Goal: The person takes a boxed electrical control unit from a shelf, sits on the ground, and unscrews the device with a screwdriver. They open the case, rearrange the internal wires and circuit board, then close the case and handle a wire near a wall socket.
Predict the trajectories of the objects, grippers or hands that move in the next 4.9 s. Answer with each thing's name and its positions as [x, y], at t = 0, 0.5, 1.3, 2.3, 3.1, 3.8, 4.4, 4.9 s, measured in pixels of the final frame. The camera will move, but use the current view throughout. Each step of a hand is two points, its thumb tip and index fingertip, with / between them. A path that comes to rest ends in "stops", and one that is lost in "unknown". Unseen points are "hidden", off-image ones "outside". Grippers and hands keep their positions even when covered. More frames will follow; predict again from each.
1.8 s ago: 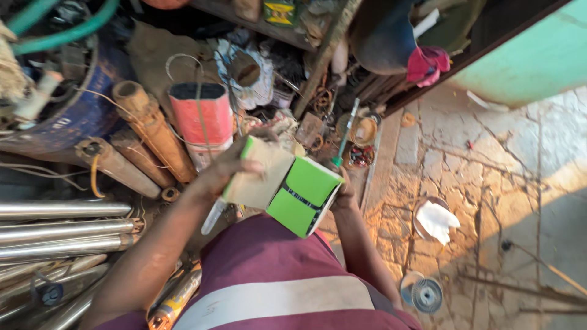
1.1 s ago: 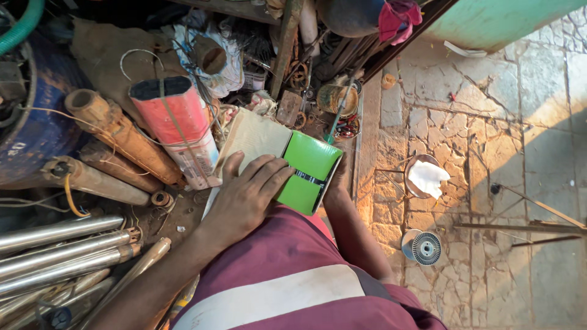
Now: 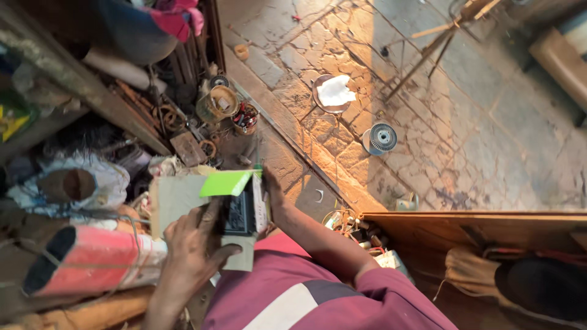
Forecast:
green cardboard box: [240, 200] [286, 194] [369, 126] [364, 27] [330, 70] [325, 84] stops
green-handled screwdriver: [258, 160] [305, 150] [392, 102] [384, 5] [339, 63] [333, 52] [332, 81] [327, 89]
black electrical control unit: [237, 215] [283, 194] [366, 111] [347, 36] [318, 86] [319, 98] stops
labelled control unit cover: [237, 215] [283, 194] hidden hidden [319, 84] [319, 97] [319, 97] [315, 101]
left hand: [238, 251]/[215, 193] [280, 231]/[294, 151] [370, 137]/[375, 88] [334, 30]/[346, 32] [314, 84]/[308, 86] [321, 103]/[308, 96] [319, 110]/[311, 98] [320, 110]/[307, 104]
right hand: [265, 168]/[242, 178] [310, 166]/[285, 162] [382, 106]/[370, 111] [372, 4]/[373, 5] [336, 64]/[334, 66] [336, 53]/[337, 54] [331, 83]/[330, 78] [326, 91]/[325, 86]

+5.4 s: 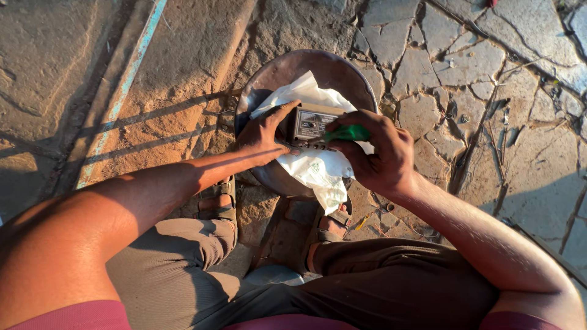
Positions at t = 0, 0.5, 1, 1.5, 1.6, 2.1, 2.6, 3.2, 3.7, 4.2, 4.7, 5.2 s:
green-handled screwdriver: [343, 134] [338, 134] [324, 141] [336, 154] [334, 157] [303, 141] [316, 138] [309, 142] [309, 136] [304, 143] [300, 150] [304, 142]
black electrical control unit: [314, 127] [315, 130] [311, 129] [317, 124] [318, 125] [339, 157] stops
labelled control unit cover: [315, 123] [314, 124] [310, 124] [319, 119] [320, 119] [343, 156] stops
left hand: [298, 155]/[299, 99] [295, 154]/[294, 99] [291, 156]/[292, 102] [296, 157]/[299, 101] [295, 158]/[298, 103] [294, 152]/[297, 112] [305, 153]/[303, 128] [306, 149]/[313, 127] [294, 153]/[305, 124] [304, 150]/[305, 130] [292, 157]/[312, 138] [311, 146]/[305, 126]
right hand: [334, 140]/[347, 120] [329, 142]/[336, 121] [317, 153]/[318, 129] [327, 164]/[323, 157] [316, 172]/[317, 164] [314, 155]/[312, 138] [311, 154]/[315, 135] [307, 154]/[308, 137] [306, 156]/[309, 131] [300, 162]/[301, 147] [310, 161]/[302, 146] [308, 162]/[311, 140]

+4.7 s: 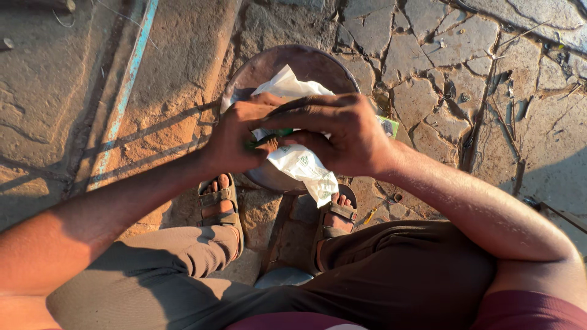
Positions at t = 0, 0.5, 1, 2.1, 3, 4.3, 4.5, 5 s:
green-handled screwdriver: [281, 133] [284, 125] [289, 125] [288, 132] [326, 98] [357, 82] [356, 84] [347, 82]
left hand: [279, 145]/[294, 122] [296, 131]/[287, 111] [293, 134]/[284, 109] [289, 138]/[278, 130] [305, 129]/[306, 108] [286, 143]/[288, 94] stops
right hand: [290, 141]/[277, 124] [286, 141]/[282, 116] [284, 142]/[277, 108] [284, 147]/[278, 97] [323, 100]/[319, 80] [377, 67]/[371, 60] [371, 69]/[366, 64] [375, 51]/[360, 42]

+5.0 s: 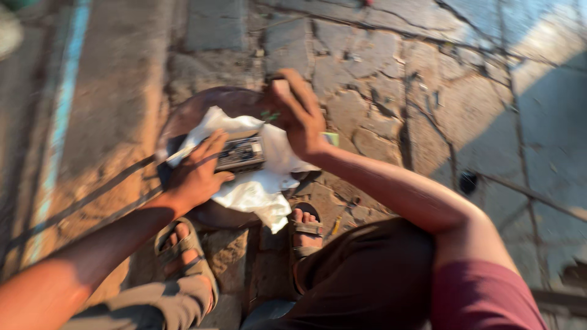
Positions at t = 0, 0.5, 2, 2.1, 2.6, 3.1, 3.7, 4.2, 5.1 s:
green-handled screwdriver: [269, 117] [266, 116] [258, 112] [260, 114] [259, 110] [258, 111] [262, 115] [262, 114] [298, 118]
left hand: [231, 178]/[224, 136] [223, 174]/[216, 133] [227, 176]/[219, 134] [228, 176]/[219, 135] [230, 177]/[220, 135] [231, 178]/[221, 134] [244, 188]/[229, 129] [236, 177]/[229, 132] [246, 180]/[233, 132]
right hand: [284, 88]/[271, 82] [247, 99]/[239, 81] [265, 108]/[252, 92] [254, 107]/[253, 84] [264, 102]/[254, 83] [262, 104]/[251, 89] [258, 116]/[257, 94] [262, 122]/[260, 94] [306, 97]/[284, 83]

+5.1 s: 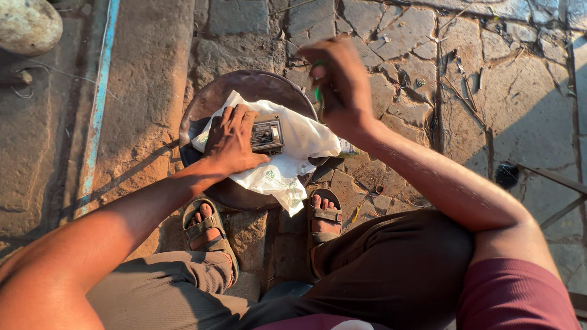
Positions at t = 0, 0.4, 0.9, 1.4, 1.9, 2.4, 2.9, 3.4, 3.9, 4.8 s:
green-handled screwdriver: [319, 96] [300, 126] [300, 123] [299, 121] [299, 118] [319, 116] [329, 135] [325, 124] [309, 105] [308, 104]
labelled control unit cover: [265, 133] [259, 135] [261, 135] [260, 123] [254, 123] [262, 108] [268, 106] [266, 106] [265, 110] [264, 111]
left hand: [268, 162]/[255, 114] [230, 145]/[244, 107] [246, 162]/[241, 115] [229, 146]/[237, 101] [235, 148]/[236, 102] [252, 118]/[248, 95] [245, 111]/[241, 99] [243, 104]/[246, 108] [240, 107]/[241, 113] [241, 108]/[240, 116]
right hand: [328, 74]/[305, 59] [288, 149]/[285, 113] [285, 157]/[276, 112] [284, 147]/[273, 100] [281, 147]/[271, 102] [284, 112]/[280, 97] [289, 107]/[285, 99] [285, 102]/[293, 105] stops

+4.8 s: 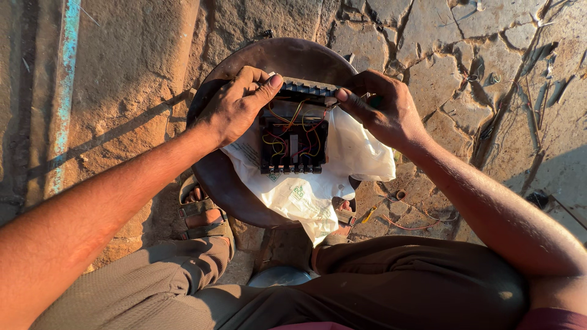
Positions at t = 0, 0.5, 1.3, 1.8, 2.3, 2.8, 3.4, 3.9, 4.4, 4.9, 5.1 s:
green-handled screwdriver: [372, 101] [378, 103] [369, 110] [360, 114] [367, 106] [376, 104] [373, 119] [365, 130] [361, 133] [371, 129] [421, 112]
labelled control unit cover: [305, 92] [307, 90] [296, 92] [291, 98] [293, 94] [297, 95] [294, 113] [289, 122] [295, 128] stops
left hand: [275, 82]/[268, 85] [275, 78]/[270, 78] [262, 105]/[255, 84] [263, 121]/[250, 88] [258, 93]/[257, 77] [261, 83]/[257, 85] [256, 102]/[254, 101] [257, 141]/[245, 108] [259, 146]/[256, 106] [262, 145]/[252, 107] [246, 121]/[234, 103]
right hand: [339, 96]/[347, 95] [342, 91]/[343, 96] [326, 121]/[338, 88] [325, 128]/[330, 77] [331, 106]/[329, 86] [337, 97]/[336, 97] [335, 114]/[333, 111] [327, 140]/[333, 104] [327, 145]/[334, 100] [335, 133]/[339, 98] [383, 108]/[388, 81]

